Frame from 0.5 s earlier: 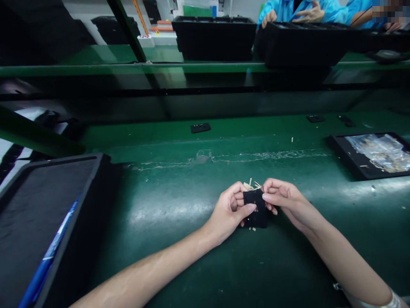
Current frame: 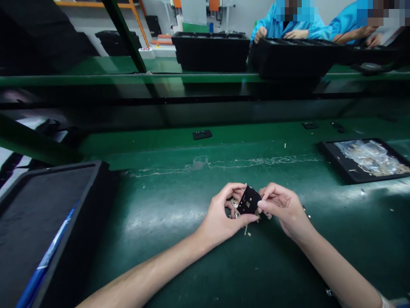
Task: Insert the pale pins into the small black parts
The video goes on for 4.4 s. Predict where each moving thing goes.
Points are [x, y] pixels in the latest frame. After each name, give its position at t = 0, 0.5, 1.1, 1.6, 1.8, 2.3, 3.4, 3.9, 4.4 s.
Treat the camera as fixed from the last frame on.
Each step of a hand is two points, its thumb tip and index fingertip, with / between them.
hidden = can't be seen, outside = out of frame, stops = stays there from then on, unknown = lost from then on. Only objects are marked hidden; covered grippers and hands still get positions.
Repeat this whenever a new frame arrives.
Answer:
small flat black plastic part: [250, 202] [247, 202] [247, 202] [242, 204] [242, 205] [244, 207] [239, 197] [254, 146] [261, 128]
left hand: [258, 215]/[247, 190] [250, 212]/[254, 191] [249, 210]/[254, 191] [249, 212]/[246, 190] [251, 215]/[246, 192] [256, 218]/[251, 193] [249, 205]/[242, 185] [230, 185]/[230, 169] [236, 187]/[242, 180]
right hand: [257, 203]/[264, 204] [254, 211]/[259, 213] [259, 199]/[261, 210] [260, 197]/[261, 204] [256, 204]/[260, 207] [263, 200]/[259, 206] [243, 203]/[240, 193] [258, 148]/[259, 152] [282, 173]/[281, 169]

